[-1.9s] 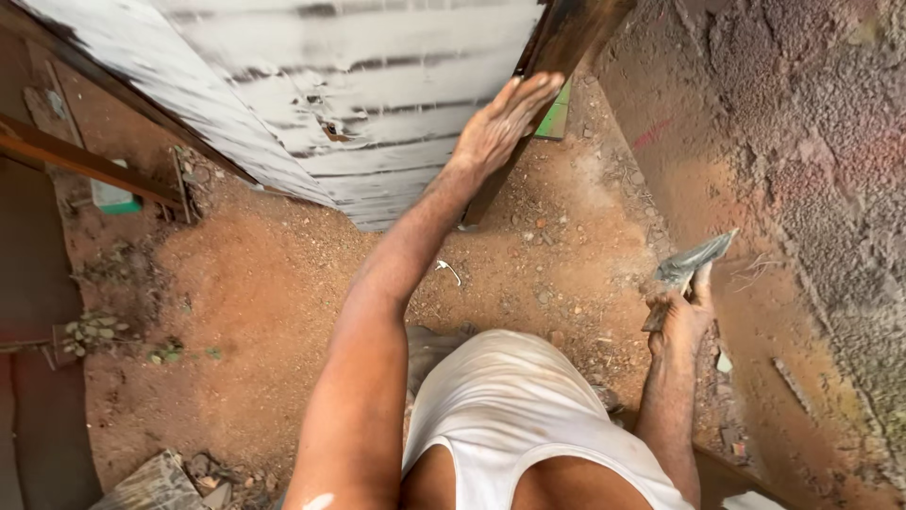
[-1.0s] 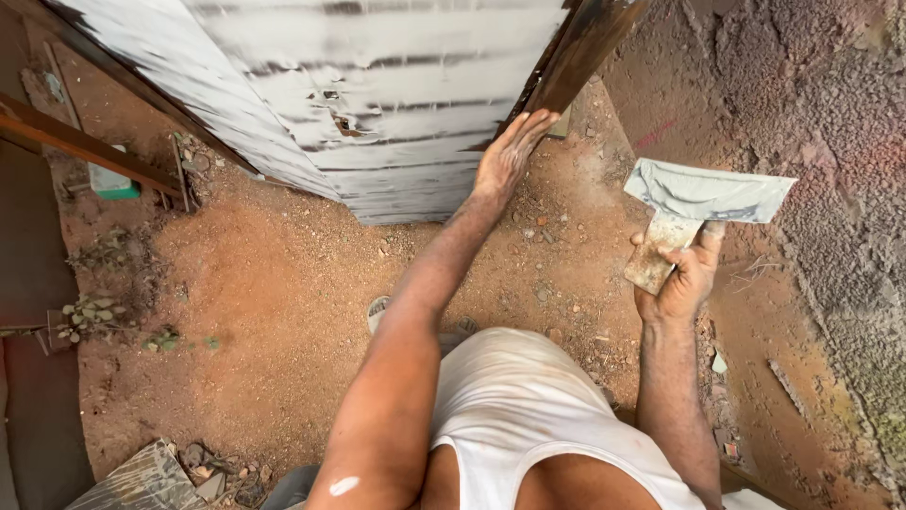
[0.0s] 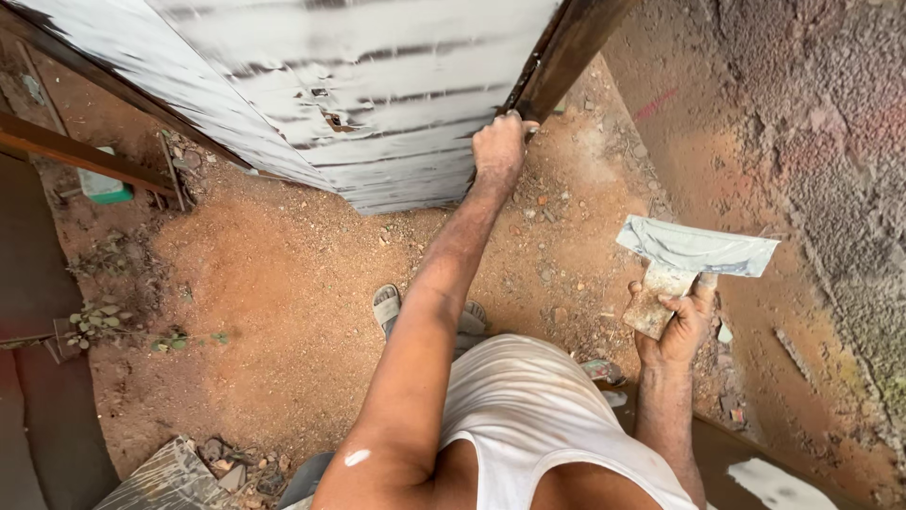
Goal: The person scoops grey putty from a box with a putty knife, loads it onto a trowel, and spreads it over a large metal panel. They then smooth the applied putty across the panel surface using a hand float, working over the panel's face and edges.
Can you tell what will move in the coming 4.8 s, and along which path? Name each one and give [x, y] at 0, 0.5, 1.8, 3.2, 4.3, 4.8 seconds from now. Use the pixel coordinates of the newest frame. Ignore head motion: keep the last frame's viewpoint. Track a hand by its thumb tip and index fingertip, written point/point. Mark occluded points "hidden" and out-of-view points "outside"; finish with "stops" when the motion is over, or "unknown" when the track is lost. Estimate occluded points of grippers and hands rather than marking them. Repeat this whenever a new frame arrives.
wide putty knife with wooden handle: [688, 258] [638, 166] [613, 83] [611, 84] [700, 105] [688, 85]
left hand: [531, 129]/[509, 131] [484, 175]/[481, 174] [418, 300]/[410, 296] [590, 47]/[579, 47] [613, 62]/[608, 66] [620, 51]/[617, 53]
right hand: [665, 298]/[703, 247] [632, 228]/[596, 213] [626, 146]/[596, 122] [614, 141]/[595, 110] [697, 171]/[680, 146] [687, 157]/[663, 126]

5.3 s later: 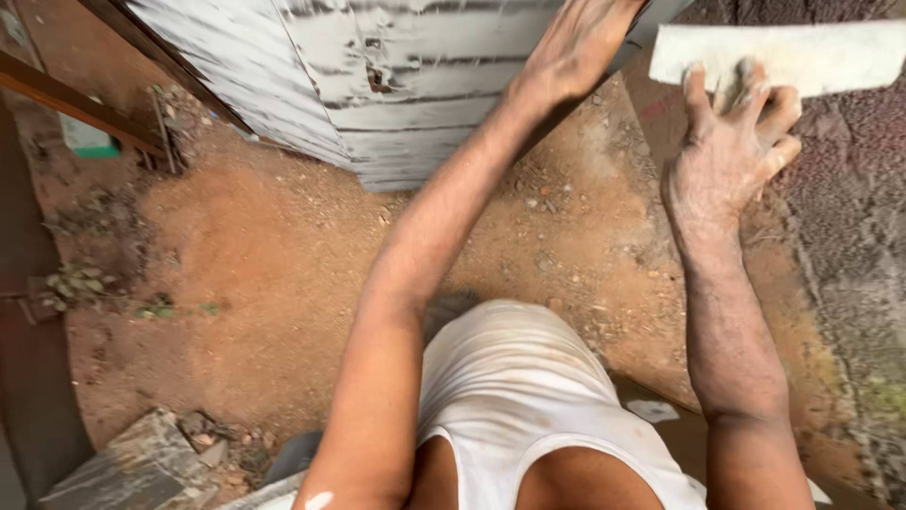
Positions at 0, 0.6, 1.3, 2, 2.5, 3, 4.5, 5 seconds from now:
wide putty knife with wooden handle: [772, 61] [612, 82] [493, 303] [361, 370] outside outside outside [322, 502]
left hand: outside [605, 93]/[596, 20] [402, 316]/[401, 338] [300, 347]/[309, 356] [149, 491]/[149, 443] [243, 497]/[250, 465] outside [287, 495]/[290, 493]
right hand: [720, 128]/[709, 86] [601, 142]/[619, 99] [481, 347]/[497, 329] [255, 400]/[310, 393] outside outside outside outside

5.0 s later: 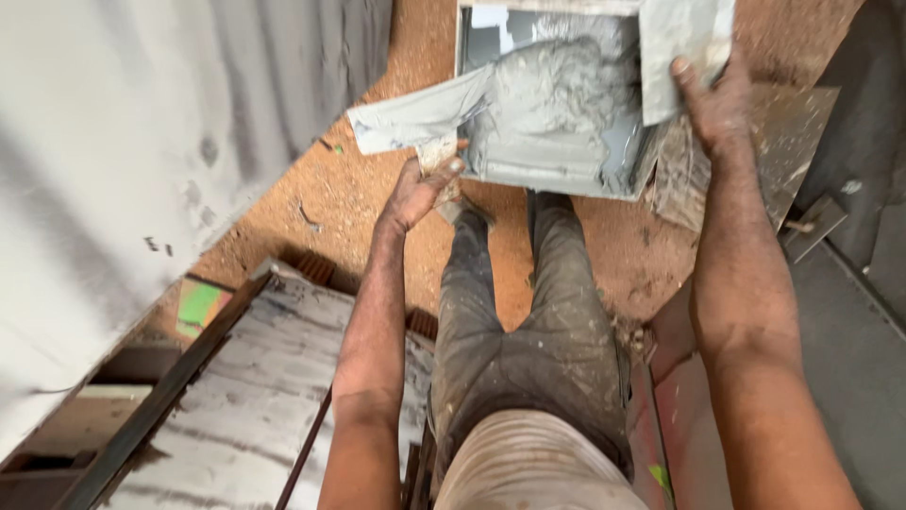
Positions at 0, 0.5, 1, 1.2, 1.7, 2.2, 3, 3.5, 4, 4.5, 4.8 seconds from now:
wide putty knife with wooden handle: [426, 122] [460, 146] [508, 208] [518, 203] [516, 177] [507, 197] [551, 155] [562, 240] [413, 108] [433, 59] [441, 58]
flat rectangular metal scraper: [685, 54] [625, 164] [531, 230] [517, 206] [564, 146] [576, 150] [636, 256] [610, 132] [665, 143] [672, 152] [676, 160]
rectangular box of grey putty: [555, 96] [555, 96] [555, 96] [555, 96] [555, 96] [555, 96] [555, 96] [555, 96] [579, 98] [589, 100] [587, 100]
left hand: [456, 167]/[464, 151] [481, 207]/[499, 177] [527, 249]/[538, 248] [523, 257]/[530, 255] [517, 245]/[527, 236] [513, 258]/[528, 237] [520, 211]/[498, 167] [520, 254]/[531, 223] [444, 122]/[426, 117] [457, 68]/[467, 61] [454, 69]/[465, 69]
right hand: [674, 61]/[729, 35] [639, 172]/[639, 169] [568, 243]/[549, 225] [541, 232]/[540, 211] [571, 180]/[582, 171] [586, 160]/[591, 156] [669, 280]/[647, 257] [630, 163]/[631, 154] [678, 139]/[677, 155] [684, 150]/[695, 132] [684, 152]/[674, 149]

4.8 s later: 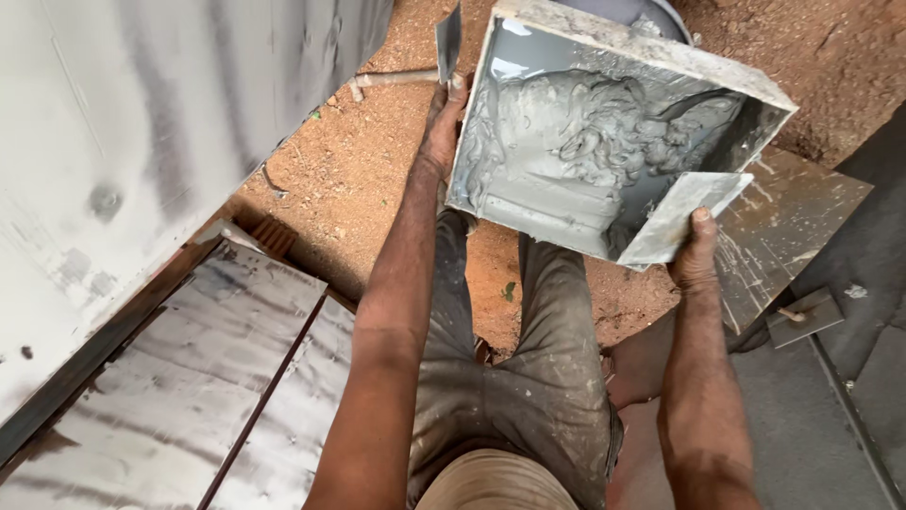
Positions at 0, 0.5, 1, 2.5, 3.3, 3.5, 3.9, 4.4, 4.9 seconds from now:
wide putty knife with wooden handle: [449, 48] [470, 42] [470, 50] [254, 307] [28, 296] outside outside [24, 372] [71, 424]
flat rectangular metal scraper: [684, 218] [691, 212] [704, 196] hidden hidden hidden hidden hidden hidden
rectangular box of grey putty: [606, 135] [610, 133] [614, 132] [365, 341] outside outside outside outside outside
left hand: [462, 69]/[474, 64] [473, 69]/[460, 81] [475, 78]/[462, 81] [270, 335]/[298, 303] [39, 305]/[50, 271] outside outside outside/[21, 346] [47, 422]/[62, 404]
right hand: [695, 211]/[680, 196] [717, 197]/[703, 182] [738, 190]/[720, 175] [507, 318]/[484, 283] outside outside outside outside outside

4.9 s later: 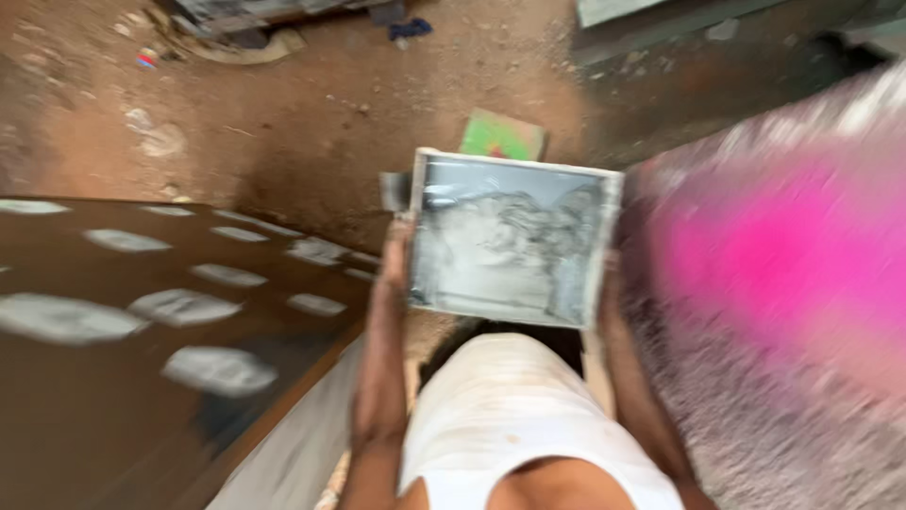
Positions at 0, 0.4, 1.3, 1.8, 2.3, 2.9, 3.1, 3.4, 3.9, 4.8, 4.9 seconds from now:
wide putty knife with wooden handle: [396, 193] [373, 78] outside outside outside outside outside outside hidden hidden hidden
rectangular box of grey putty: [512, 238] [501, 109] outside outside outside outside outside outside outside hidden hidden
left hand: [413, 218]/[422, 211] [395, 100]/[412, 103] outside outside outside outside outside outside unknown
right hand: [617, 246]/[591, 243] [612, 111]/[576, 128] outside outside outside outside outside outside outside outside outside

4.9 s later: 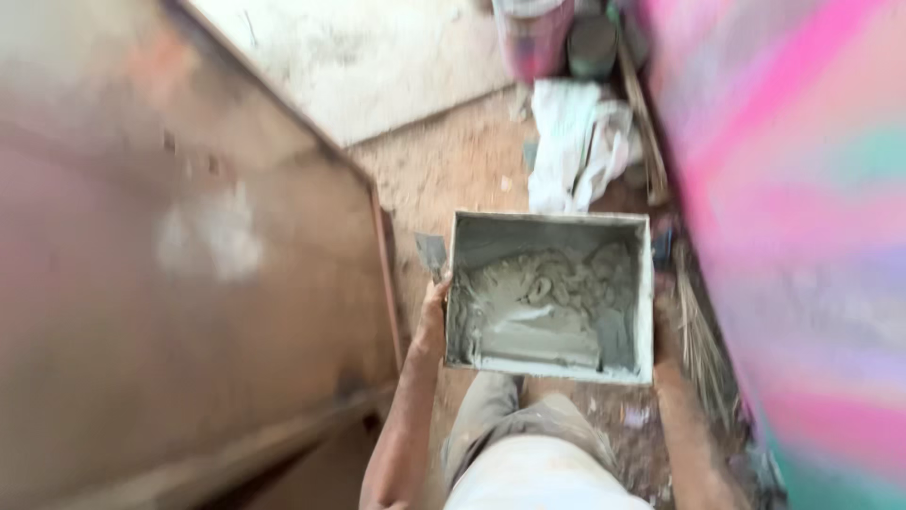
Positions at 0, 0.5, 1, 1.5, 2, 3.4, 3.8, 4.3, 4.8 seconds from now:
wide putty knife with wooden handle: [432, 254] [429, 57] outside outside outside outside outside outside outside
rectangular box of grey putty: [549, 297] [542, 61] outside outside outside outside stops
left hand: [447, 279]/[468, 276] [449, 77]/[468, 87] outside outside outside outside outside outside outside
right hand: [658, 298]/[635, 293] [642, 108]/[620, 114] [621, 9]/[599, 20] outside outside outside outside outside outside

